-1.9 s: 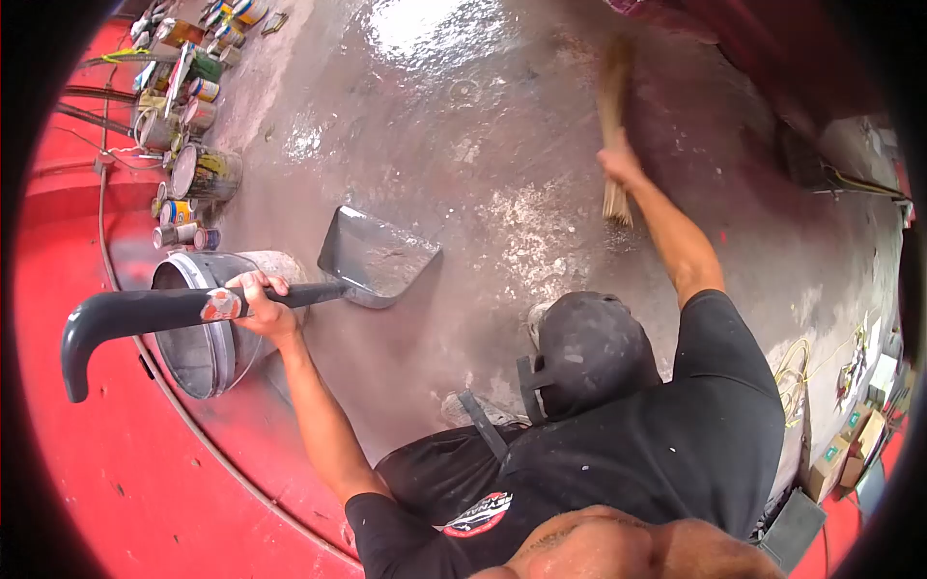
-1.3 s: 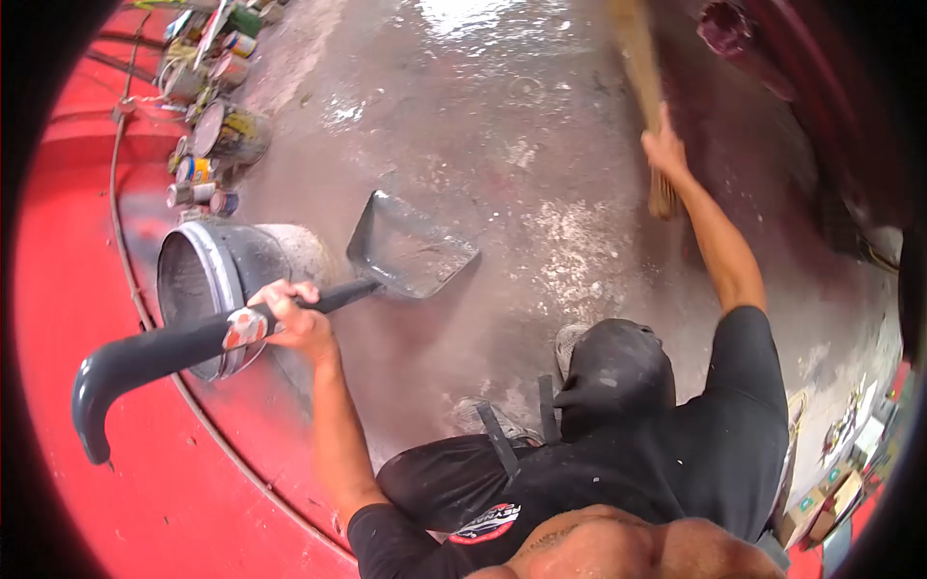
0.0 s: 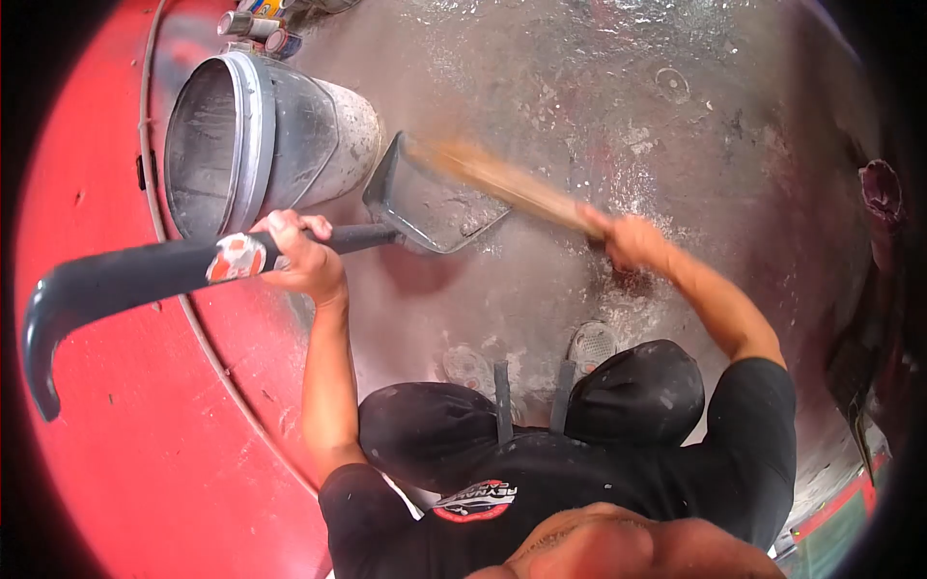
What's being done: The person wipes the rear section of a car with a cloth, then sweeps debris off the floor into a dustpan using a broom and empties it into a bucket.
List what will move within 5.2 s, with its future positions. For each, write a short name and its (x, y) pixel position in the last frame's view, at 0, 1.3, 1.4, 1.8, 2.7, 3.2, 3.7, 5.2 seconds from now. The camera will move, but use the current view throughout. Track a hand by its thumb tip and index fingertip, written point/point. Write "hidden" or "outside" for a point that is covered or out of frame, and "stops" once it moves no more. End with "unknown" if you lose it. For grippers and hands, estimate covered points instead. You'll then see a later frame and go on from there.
dark gray long-handled dustpan: (377, 234) (350, 266) (352, 267) (343, 254) (318, 372) (325, 367) (350, 368) (363, 385)
brown stick broom: (521, 191) (701, 355) (666, 303) (589, 219) (466, 313) (473, 273) (716, 260) (563, 282)
left hand: (273, 214)/(280, 223) (309, 197)/(283, 189) (323, 183)/(298, 176) (301, 200)/(297, 205) (261, 368)/(258, 375) (262, 362)/(262, 368) (270, 393)/(271, 394) (278, 400)/(281, 402)
right hand: (614, 240)/(586, 197) (655, 361)/(691, 355) (619, 352)/(652, 335) (654, 315)/(653, 270) (566, 346)/(527, 311) (541, 306)/(514, 269) (675, 331)/(702, 298) (621, 337)/(624, 298)

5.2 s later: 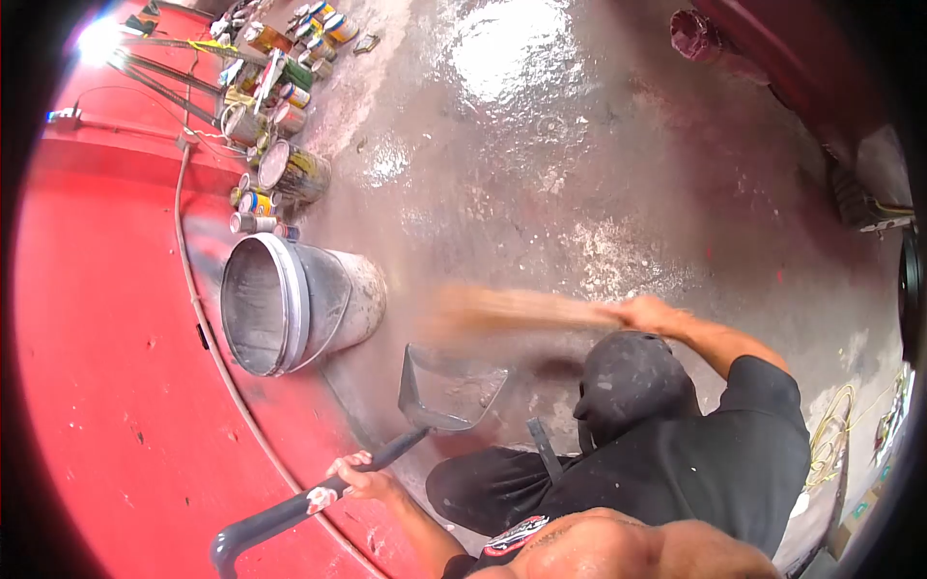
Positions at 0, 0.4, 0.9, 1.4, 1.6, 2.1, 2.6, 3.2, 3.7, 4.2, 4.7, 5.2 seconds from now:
dark gray long-handled dustpan: (408, 439) (382, 371) (369, 293) (371, 70) (384, 51) (386, 33) (395, 27) (409, 10) stops
brown stick broom: (547, 311) (583, 140) (585, 196) (735, 153) (675, 146) (523, 77) (584, 48) (605, 13) (518, 51) (549, 8) (513, 42) (552, 26)
left hand: (338, 461)/(341, 464) (306, 384)/(311, 391) (270, 290)/(269, 297) (313, 37)/(313, 44) (344, 17)/(335, 20) (366, 8)/(365, 16) (362, 4)/(364, 10) outside outside stops
right hand: (620, 326)/(602, 294) (577, 186)/(587, 149) (651, 261)/(628, 209) (722, 145)/(749, 151) (664, 133)/(689, 134) (581, 110)/(563, 82) (588, 79)/(594, 58) (599, 29)/(611, 11) (564, 66)/(548, 53) (553, 20)/(553, 4) (570, 49)/(550, 37) (570, 49)/(566, 28)

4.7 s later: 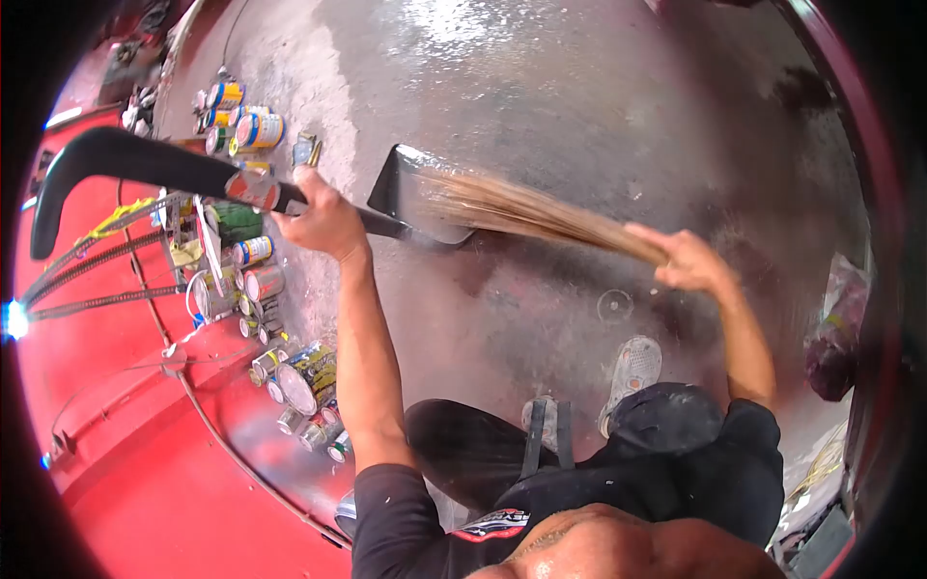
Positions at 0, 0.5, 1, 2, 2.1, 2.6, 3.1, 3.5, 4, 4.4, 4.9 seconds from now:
dark gray long-handled dustpan: (385, 226) (389, 229) (391, 231) (364, 278) (365, 282) (364, 278) (366, 329) (361, 334) (356, 337) (370, 389) (369, 552)
brown stick broom: (572, 226) (599, 110) (651, 165) (672, 163) (640, 138) (536, 308) (589, 244) (533, 326) (523, 244) (579, 279) (465, 287)
left hand: (300, 171)/(310, 187) (295, 178)/(308, 195) (296, 185)/(307, 198) (263, 270)/(263, 280) (267, 276)/(267, 285) (269, 265)/(269, 272) (282, 331)/(282, 339) (279, 337)/(283, 344) (278, 335)/(279, 340) (284, 445)/(289, 444) outside
right hand: (668, 265)/(633, 215) (632, 161)/(622, 116) (694, 229)/(682, 174) (670, 200)/(677, 147) (642, 187)/(646, 139) (611, 347)/(575, 303) (622, 312)/(618, 264) (598, 360)/(567, 311) (584, 277)/(551, 242) (645, 333)/(615, 284) (569, 317)/(516, 279)

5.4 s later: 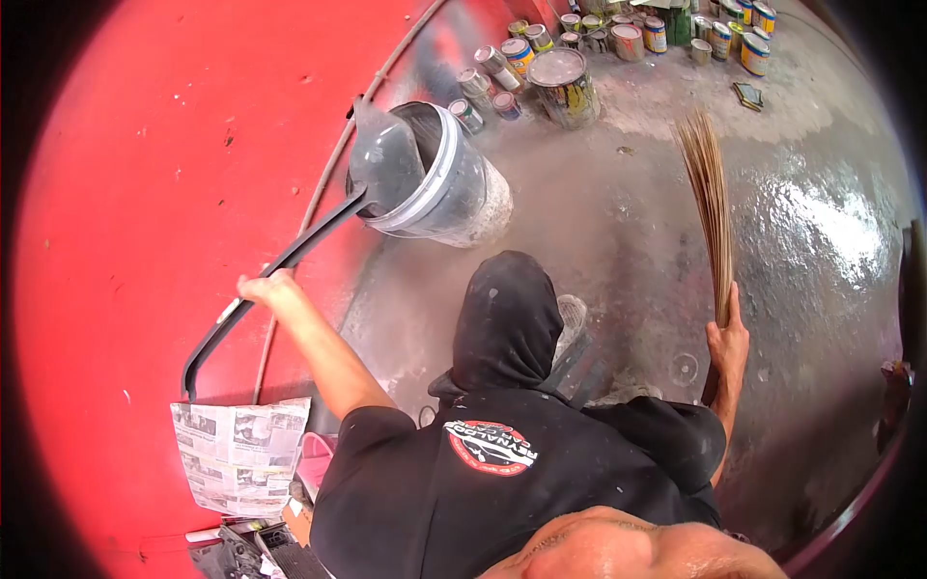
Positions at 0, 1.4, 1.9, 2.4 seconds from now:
dark gray long-handled dustpan: (348, 208) (474, 105) (457, 125) (437, 122)
brown stick broom: (720, 253) (788, 273) (644, 118) (654, 86)
left hand: (238, 278)/(252, 278) (375, 15)/(376, 23) (442, 53)/(440, 48) (440, 25)/(423, 16)
right hand: (717, 328)/(738, 282) (821, 285)/(798, 253) (627, 144)/(642, 120) (636, 85)/(655, 82)

